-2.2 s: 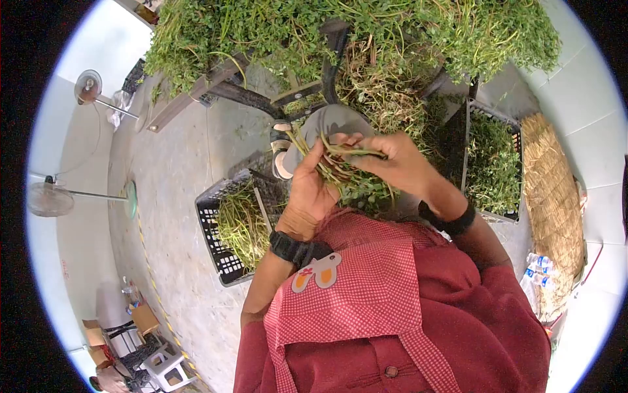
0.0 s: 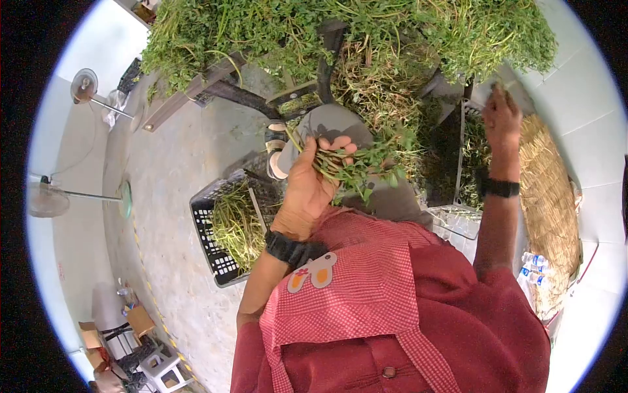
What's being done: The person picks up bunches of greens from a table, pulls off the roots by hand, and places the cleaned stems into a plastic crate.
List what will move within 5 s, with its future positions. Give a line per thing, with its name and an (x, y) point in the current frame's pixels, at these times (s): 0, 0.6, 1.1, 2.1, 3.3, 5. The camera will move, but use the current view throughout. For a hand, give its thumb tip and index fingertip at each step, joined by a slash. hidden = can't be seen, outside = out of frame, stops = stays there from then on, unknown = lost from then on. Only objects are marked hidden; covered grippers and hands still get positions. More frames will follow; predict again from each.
bunch of leafy green stems: (351, 165) (332, 163) (346, 176) (346, 170) (332, 157) (346, 163)
left hand: (307, 138)/(324, 147) (309, 136)/(331, 138) (323, 141)/(338, 149) (305, 137)/(322, 137) (311, 135)/(342, 132) (343, 149)/(351, 139)
right hand: (487, 98)/(488, 91) (349, 174)/(348, 162) (368, 138)/(370, 149) (378, 127)/(384, 127) (339, 164)/(343, 150) (345, 130)/(345, 127)

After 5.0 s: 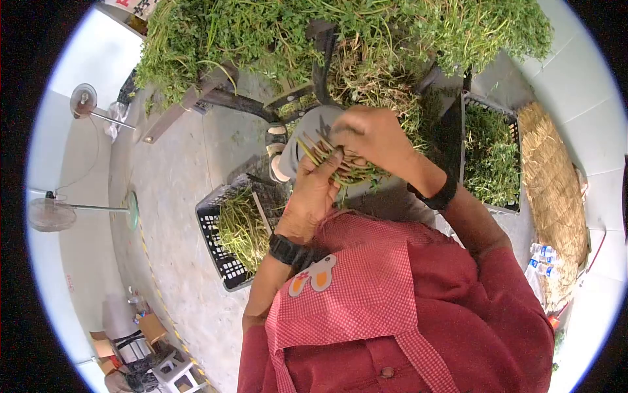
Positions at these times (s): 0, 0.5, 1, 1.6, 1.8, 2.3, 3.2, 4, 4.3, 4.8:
bunch of leafy green stems: (341, 165) (340, 155) (342, 179) (343, 176) (348, 176) stops
left hand: (337, 151)/(345, 140) (296, 137)/(312, 130) (296, 138)/(312, 140) (311, 140)/(331, 139) (315, 145)/(332, 144) (310, 143)/(325, 142) (321, 148)/(334, 149) (336, 149)/(346, 144) (305, 143)/(321, 139) (304, 144)/(318, 143)
right hand: (338, 131)/(339, 128) (340, 189)/(339, 183) (380, 197)/(376, 195) (348, 167)/(354, 161) (363, 137)/(368, 141) (393, 115)/(389, 129) (402, 111)/(408, 110) (365, 132)/(372, 130) (396, 122)/(389, 131) (377, 128)/(377, 123)

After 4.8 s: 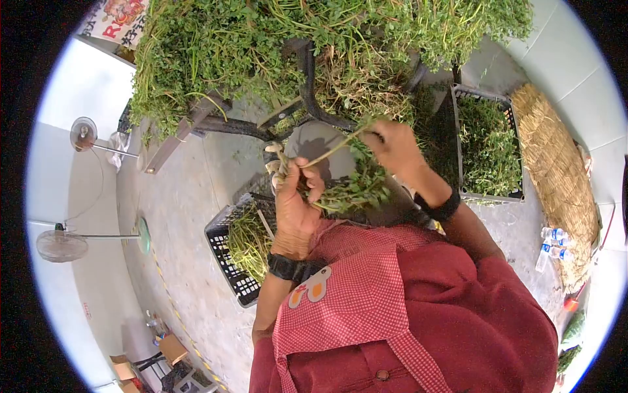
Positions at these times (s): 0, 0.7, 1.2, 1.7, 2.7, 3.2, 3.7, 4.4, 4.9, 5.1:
single long green stem: (336, 148) (334, 156) (340, 160) (349, 163) (342, 151) (352, 165) (354, 177) (345, 166) stops
left hand: (290, 163)/(303, 161) (292, 163)/(306, 162) (299, 164)/(312, 163) (300, 166)/(312, 164) (303, 163)/(314, 162) (305, 161)/(316, 162) (307, 165)/(320, 167) (304, 163)/(315, 163) (303, 166)/(315, 164) (308, 164)/(321, 162)
right hand: (359, 139)/(359, 133) (377, 135)/(378, 126) (369, 134)/(364, 141) (381, 116)/(382, 125) (376, 137)/(381, 144) (400, 122)/(386, 138) (415, 113)/(405, 116) (382, 160)/(368, 147) (462, 111)/(470, 96) (448, 113)/(450, 96)

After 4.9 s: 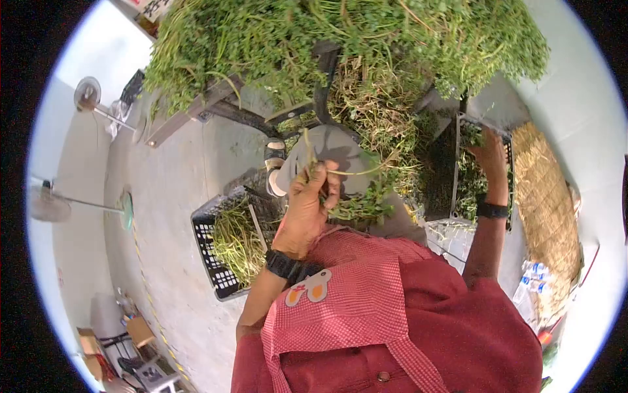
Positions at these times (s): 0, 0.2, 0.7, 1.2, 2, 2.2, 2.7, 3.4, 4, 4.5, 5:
bunch of leafy green stems: (345, 202) (347, 202) (343, 202) (296, 173) (317, 182) (323, 173) (334, 192) (340, 189) (334, 181) (328, 175) (339, 175)
single long green stem: (359, 173) (355, 173) (363, 141) (192, 248) hidden hidden hidden hidden hidden hidden hidden
left hand: (318, 166)/(329, 166) (324, 164)/(336, 165) (316, 167)/(330, 164) (296, 168)/(313, 165) (286, 154)/(308, 151) (300, 155)/(321, 150) (315, 165)/(330, 167) (311, 163)/(330, 164) (316, 162)/(332, 157) (303, 156)/(321, 147) (316, 157)/(334, 153)
right hand: (468, 140)/(478, 127) (457, 139)/(461, 125) (397, 118)/(390, 119) (203, 234)/(195, 220) (340, 193)/(341, 178) (340, 186)/(342, 171) (340, 181)/(336, 177) (397, 123)/(395, 122) (349, 167)/(353, 154) (356, 178)/(355, 176) (352, 168)/(350, 160)

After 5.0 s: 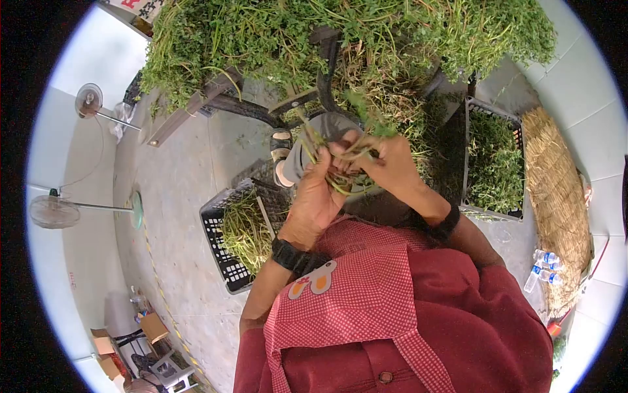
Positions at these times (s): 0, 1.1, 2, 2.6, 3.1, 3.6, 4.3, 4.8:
bunch of leafy green stems: (343, 165) (340, 168) (337, 168) (349, 158) (335, 158) (344, 163) (322, 156) (333, 165)
left hand: (317, 147)/(336, 142) (319, 145)/(337, 149) (312, 141)/(328, 159) (310, 146)/(329, 153) (301, 144)/(321, 149) (315, 151)/(335, 170) (278, 147)/(292, 152) (283, 146)/(297, 158)
right hand: (357, 157)/(354, 149) (359, 155)/(363, 147) (359, 170)/(366, 167) (408, 133)/(406, 124) (358, 168)/(360, 165) (348, 176)/(344, 172) (357, 171)/(358, 178) (391, 159)/(387, 170)

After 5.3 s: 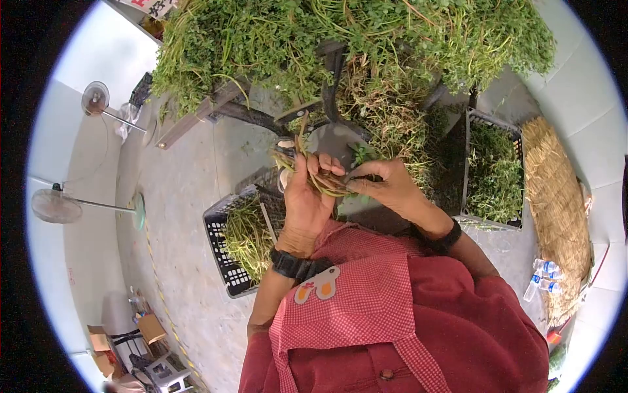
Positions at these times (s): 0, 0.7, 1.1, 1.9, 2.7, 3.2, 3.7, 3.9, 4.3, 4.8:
bunch of leafy green stems: (326, 179) (331, 184) (331, 185) (338, 192) (328, 177) (319, 181) (334, 176) (332, 177) (323, 177) (320, 185)
left hand: (294, 155)/(312, 172) (288, 152)/(298, 177) (288, 152)/(295, 180) (288, 154)/(295, 187) (259, 148)/(270, 183) (263, 152)/(273, 185) (275, 146)/(291, 180) (271, 146)/(289, 181) (257, 151)/(275, 187) (257, 154)/(277, 189)
right hand: (350, 186)/(352, 175) (420, 137)/(417, 135) (372, 181)/(366, 169) (426, 125)/(431, 123) (353, 185)/(355, 175) (346, 187)/(347, 187) (365, 158)/(370, 157) (383, 137)/(387, 141) (387, 156)/(380, 161) (368, 182)/(362, 172)

